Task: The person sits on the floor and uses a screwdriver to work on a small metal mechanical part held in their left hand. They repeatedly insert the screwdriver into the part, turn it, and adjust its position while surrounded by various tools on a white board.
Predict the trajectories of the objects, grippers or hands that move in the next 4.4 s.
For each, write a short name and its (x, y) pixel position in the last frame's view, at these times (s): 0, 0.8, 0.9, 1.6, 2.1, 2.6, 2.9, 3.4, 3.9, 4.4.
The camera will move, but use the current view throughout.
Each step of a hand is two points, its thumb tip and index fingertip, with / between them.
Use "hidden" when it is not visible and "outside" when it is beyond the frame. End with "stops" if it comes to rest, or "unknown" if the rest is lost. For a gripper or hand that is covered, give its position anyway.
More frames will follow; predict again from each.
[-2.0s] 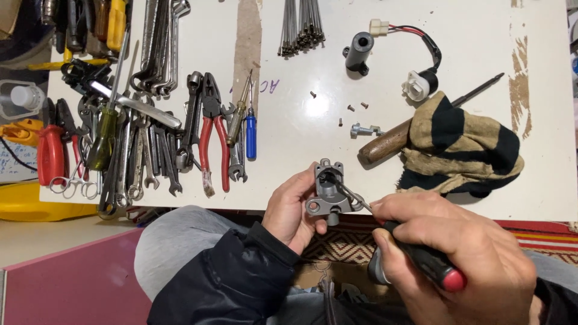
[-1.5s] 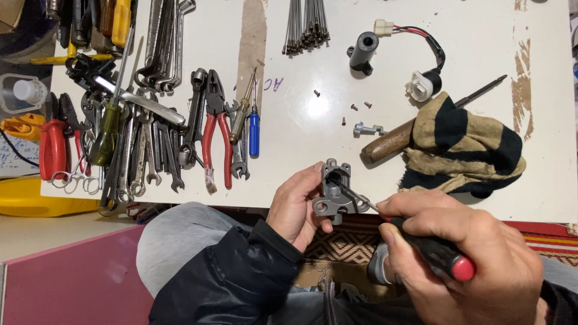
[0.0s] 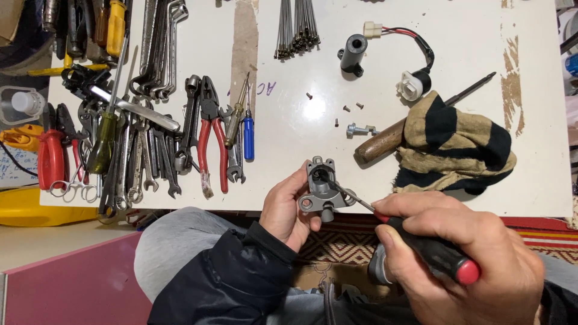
long screwdriver with black and red handle: (390, 221) (391, 221) (391, 222) (386, 225) (387, 225) (382, 224) (375, 232) (375, 235) (390, 214) (367, 241)
right hand: (379, 219)/(410, 221) (380, 223)/(411, 221) (380, 223)/(411, 222) (375, 225)/(400, 225) (376, 224)/(400, 225) (372, 226)/(393, 226) (364, 240)/(383, 237) (363, 245)/(381, 247) (386, 227)/(407, 215) (359, 261)/(370, 255)

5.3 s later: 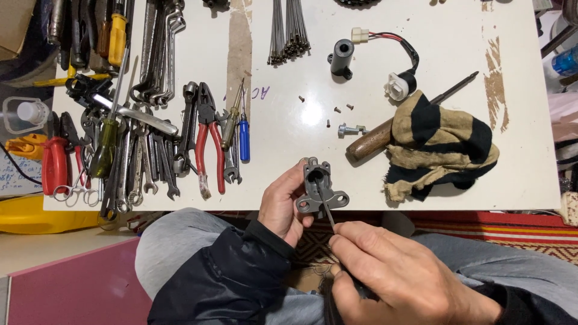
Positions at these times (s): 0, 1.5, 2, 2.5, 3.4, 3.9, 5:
grey metal ignition lock housing: (318, 188) (323, 193) (321, 190) (326, 192) (324, 189) (330, 191) (346, 165)
long screwdriver with black and red handle: (337, 239) (373, 229) (375, 218) (374, 227) (374, 219) (375, 226) (384, 169)
left hand: (303, 161)/(322, 166) (307, 168)/(318, 171) (305, 166)/(318, 166) (313, 168)/(320, 165) (308, 167)/(324, 162) (317, 170)/(316, 158) (372, 178)/(347, 141)
right hand: (336, 264)/(336, 243) (362, 242)/(383, 235) (369, 233)/(389, 220) (364, 237)/(378, 229) (366, 228)/(387, 220) (358, 243)/(390, 239) (380, 186)/(368, 173)

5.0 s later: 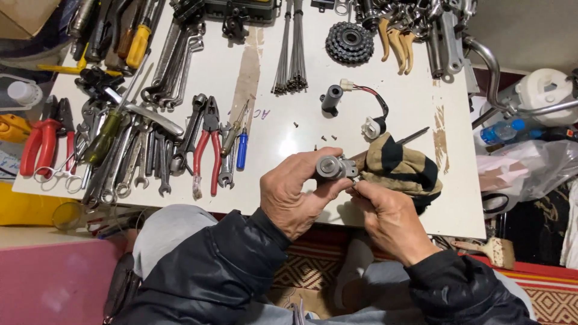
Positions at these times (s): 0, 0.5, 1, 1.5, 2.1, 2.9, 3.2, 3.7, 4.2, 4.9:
grey metal ignition lock housing: (334, 168) (339, 173) (352, 190) (327, 157) (302, 151) (310, 155) (312, 156) (310, 173) (308, 202) (310, 205)
long screwdriver with black and red handle: (356, 185) (359, 186) (362, 188) (365, 189) (369, 182) (390, 182) (385, 178) (380, 181) (361, 183) (354, 185)
left hand: (351, 181)/(338, 149) (355, 183)/(346, 154) (359, 192)/(360, 170) (333, 162)/(316, 127) (281, 138)/(300, 129) (292, 137)/(315, 141) (294, 137)/(312, 140) (295, 155)/(313, 160) (299, 180)/(318, 188) (297, 180)/(319, 202)
right hand: (352, 198)/(344, 187) (353, 196)/(348, 192) (361, 192)/(349, 189) (368, 200)/(355, 178) (378, 204)/(372, 185) (392, 199)/(384, 176) (387, 193)/(380, 170) (386, 196)/(375, 176) (365, 195)/(354, 177) (359, 195)/(350, 180)

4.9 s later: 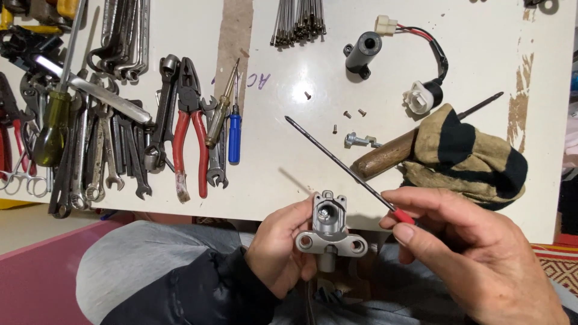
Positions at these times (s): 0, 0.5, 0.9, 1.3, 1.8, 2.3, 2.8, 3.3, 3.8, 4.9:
grey metal ignition lock housing: (329, 228) (328, 224) (329, 221) (329, 218) (327, 214) (329, 213) (327, 209) (328, 208) (330, 209) (336, 216)
long screwdriver with black and red handle: (394, 209) (391, 210) (393, 211) (393, 210) (388, 208) (385, 205) (384, 205) (384, 203) (383, 202) (376, 197)
left hand: (312, 191)/(341, 225) (313, 189)/(336, 221) (317, 184)/(342, 223) (323, 191)/(347, 221) (321, 182)/(339, 214) (319, 183)/(340, 210) (320, 186)/(341, 207) (319, 181)/(342, 204) (318, 182)/(337, 200) (319, 184)/(338, 191)
right hand: (401, 230)/(387, 197) (399, 232)/(385, 201) (403, 232)/(386, 203) (402, 231)/(384, 203) (394, 228)/(378, 205) (391, 224)/(376, 199) (392, 228)/(377, 198) (390, 225)/(376, 195) (389, 221)/(375, 193) (380, 216)/(368, 190)

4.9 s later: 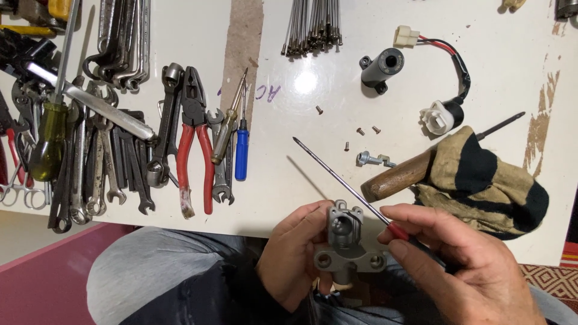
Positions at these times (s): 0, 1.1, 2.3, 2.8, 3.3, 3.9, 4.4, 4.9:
grey metal ignition lock housing: (346, 241) (343, 241) (338, 236) (333, 231) stops
long screwdriver with black and red handle: (389, 225) (390, 228) (391, 231) (401, 230) (400, 232) (405, 232) (413, 227) (418, 227)
left hand: (330, 207)/(348, 213) (329, 208)/(347, 223) (325, 205)/(346, 212) (322, 200)/(335, 217) (317, 195)/(332, 228) (321, 204)/(332, 225) (320, 201)/(336, 222) (321, 201)/(341, 217)
right hand: (393, 246)/(381, 216) (395, 249)/(380, 218) (398, 254)/(384, 222) (402, 254)/(391, 222) (397, 246)/(386, 211) (418, 261)/(399, 232) (429, 302)/(403, 236) (453, 316)/(407, 225)

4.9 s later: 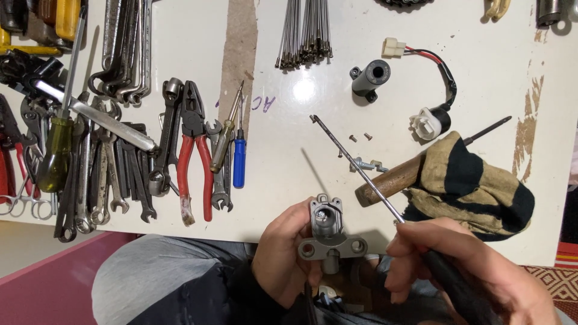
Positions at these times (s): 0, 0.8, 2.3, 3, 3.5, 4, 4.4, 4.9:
long screwdriver with black and red handle: (407, 228) (429, 226) (399, 259) (398, 266) (408, 249) (408, 271) (404, 270) (407, 279)
left hand: (318, 205)/(336, 221) (311, 191)/(331, 228) (304, 203)/(325, 199) (308, 204)/(330, 201) (313, 208)/(334, 207) (311, 203)/(330, 205) (313, 202)/(332, 219) (311, 204)/(336, 214)
right hand: (440, 312)/(398, 227) (421, 301)/(416, 228) (389, 266)/(390, 247) (396, 268)/(388, 260) (410, 250)/(396, 239) (402, 264)/(392, 251) (393, 269)/(395, 254) (398, 277)/(395, 269)

